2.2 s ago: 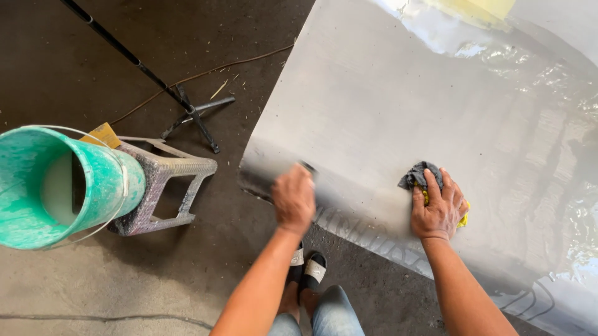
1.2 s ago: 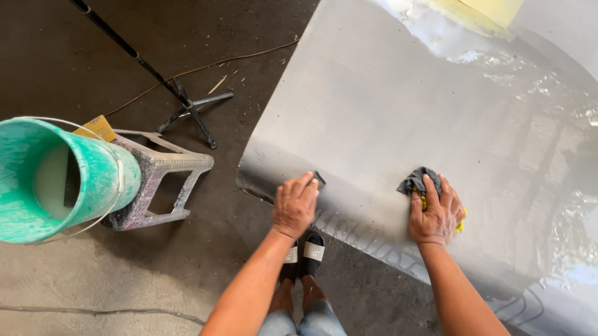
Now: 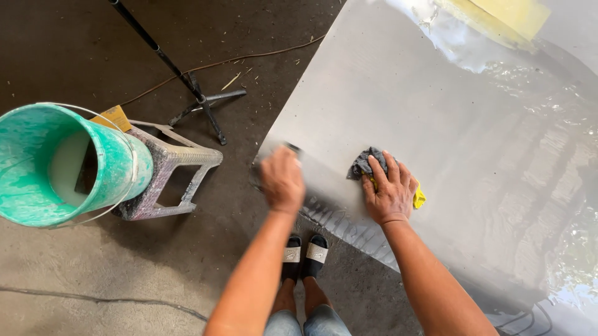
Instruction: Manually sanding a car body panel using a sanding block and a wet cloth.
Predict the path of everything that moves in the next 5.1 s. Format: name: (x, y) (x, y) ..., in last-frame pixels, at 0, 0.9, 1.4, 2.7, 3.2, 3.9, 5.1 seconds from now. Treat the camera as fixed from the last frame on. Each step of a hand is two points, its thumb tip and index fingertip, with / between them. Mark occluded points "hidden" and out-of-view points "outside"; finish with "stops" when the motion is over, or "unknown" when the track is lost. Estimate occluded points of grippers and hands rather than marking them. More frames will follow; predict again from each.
small black sanding block: (291, 151) (271, 149) (280, 154) (340, 169) (404, 205) (412, 182) (470, 208)
yellow and grey cloth: (379, 174) (381, 175) (380, 175) (438, 188) (497, 220) (529, 242) (471, 244)
left hand: (295, 160)/(294, 151) (275, 157)/(271, 151) (285, 162)/(283, 155) (337, 180)/(340, 170) (399, 215)/(403, 206) (416, 196)/(417, 183) (461, 243)/(465, 223)
right hand: (365, 179)/(371, 159) (366, 180)/(371, 159) (366, 181)/(372, 161) (426, 194)/(437, 175) (489, 224)/(504, 207) (514, 242)/(535, 229) (481, 221)/(484, 207)

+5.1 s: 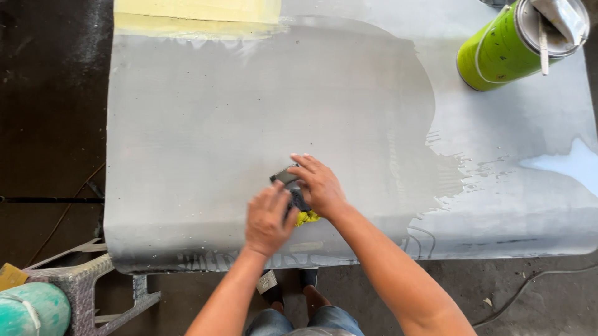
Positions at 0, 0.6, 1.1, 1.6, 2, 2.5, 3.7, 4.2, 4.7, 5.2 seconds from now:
small black sanding block: (285, 176) (351, 172) (332, 180) (288, 192) (367, 200) (357, 214) (364, 214) (370, 212) (388, 202) (398, 181)
yellow and grey cloth: (301, 205) (247, 177) (250, 174) (245, 177) (270, 186) (278, 186) (280, 186) (277, 185) (281, 182) (268, 166)
left hand: (293, 209)/(284, 193) (252, 183)/(242, 170) (258, 182)/(242, 164) (261, 183)/(259, 165) (286, 189)/(286, 174) (292, 189)/(293, 177) (292, 194)/(297, 175) (290, 190)/(294, 173) (291, 188)/(297, 171) (280, 171)/(278, 154)
right hand: (302, 181)/(294, 169) (351, 185)/(356, 171) (341, 182)/(339, 177) (299, 198)/(302, 189) (365, 208)/(371, 202) (353, 223)/(360, 218) (359, 223)/(366, 217) (367, 220)/(370, 217) (380, 205)/(386, 203) (387, 188)/(395, 185)

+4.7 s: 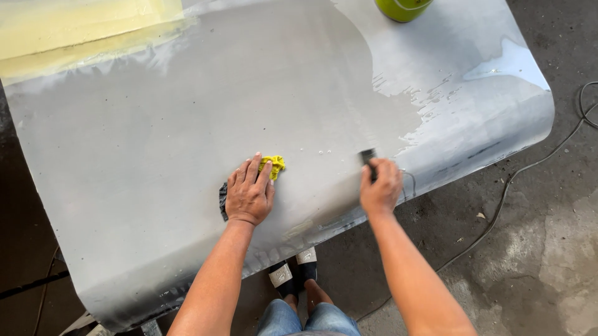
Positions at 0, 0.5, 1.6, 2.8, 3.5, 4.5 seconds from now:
small black sanding block: (368, 161) (370, 138) (301, 133) (298, 115) (280, 88) (277, 135)
yellow and grey cloth: (256, 180) (238, 170) (230, 159) (227, 154) stops
left hand: (268, 183)/(268, 164) (251, 170)/(243, 154) (241, 153)/(233, 143) (238, 150)/(228, 137) (236, 149)/(227, 137) (234, 149)/(224, 134)
right hand: (361, 167)/(366, 163) (363, 148)/(369, 143) (308, 145)/(308, 136) (309, 126)/(301, 122) (288, 100)/(284, 92) (291, 150)/(281, 142)

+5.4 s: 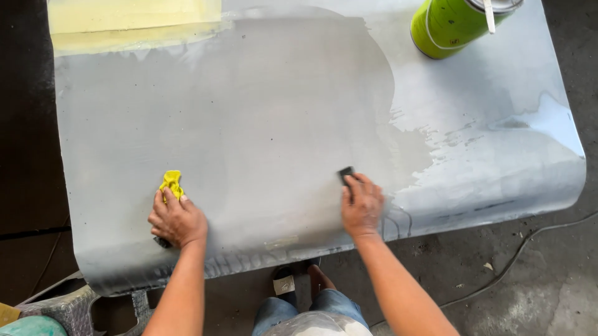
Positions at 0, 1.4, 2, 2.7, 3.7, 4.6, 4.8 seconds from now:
small black sanding block: (348, 177) (273, 221) (251, 225) (315, 201) (320, 210) (387, 174) (354, 199)
yellow and grey cloth: (170, 198) (204, 204) (207, 206) (208, 205) (283, 221) (264, 185) (306, 164)
left hand: (190, 195)/(172, 184) (214, 211)/(204, 196) (217, 210)/(209, 195) (218, 211)/(210, 197) (290, 225)/(284, 206) (275, 194)/(257, 181) (318, 161)/(302, 146)
right hand: (345, 188)/(349, 177) (290, 231)/(277, 222) (256, 236)/(251, 226) (310, 212)/(315, 204) (323, 222)/(324, 211) (388, 187)/(390, 176) (361, 213)/(357, 200)

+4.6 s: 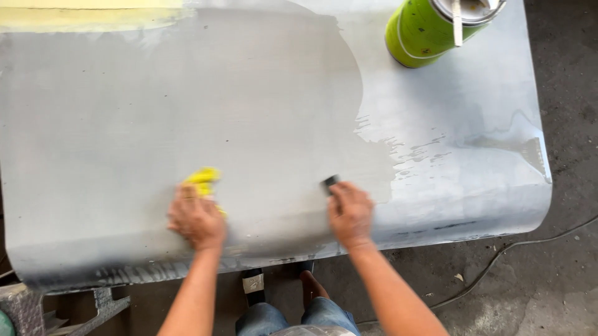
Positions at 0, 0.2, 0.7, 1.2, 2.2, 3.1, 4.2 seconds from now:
small black sanding block: (332, 186) (292, 211) (374, 162) (335, 153) (222, 188) (173, 189) (179, 125)
yellow and grey cloth: (201, 189) (247, 169) (213, 184) (159, 199) (143, 188) (138, 184) (106, 181)
left hand: (213, 199)/(193, 184) (261, 167)/(243, 151) (218, 190)/(201, 174) (176, 201)/(154, 190) (158, 193)/(146, 173) (148, 192)/(139, 172) (115, 185)/(99, 171)
right hand: (332, 199)/(335, 188) (299, 225)/(296, 211) (372, 170)/(377, 159) (336, 163)/(336, 156) (230, 199)/(224, 192) (192, 204)/(173, 191) (191, 138)/(182, 132)

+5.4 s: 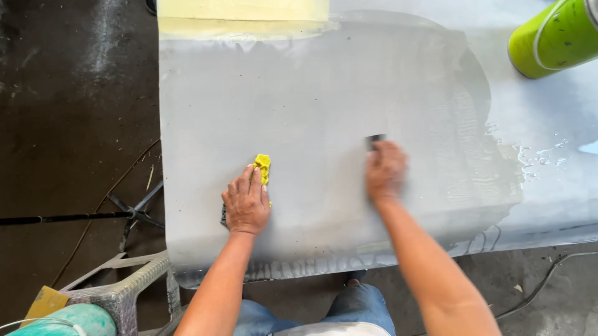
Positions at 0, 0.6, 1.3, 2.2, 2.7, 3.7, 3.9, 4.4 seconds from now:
small black sanding block: (376, 144) (372, 189) (298, 209) (337, 171) (330, 165) (321, 147) (328, 145) (342, 117)
yellow and grey cloth: (255, 181) (252, 177) (252, 179) (255, 176) (259, 173) (262, 171) stops
left hand: (265, 188)/(256, 168) (262, 186)/(254, 167) (260, 186)/(251, 168) (267, 178)/(258, 159) (272, 176)/(266, 157) stops
right hand: (373, 155)/(376, 145) (368, 203)/(374, 188) (306, 221)/(301, 211) (335, 186)/(338, 175) (331, 180)/(328, 169) (327, 162)/(323, 155) (339, 159)/(331, 151) (349, 131)/(344, 123)

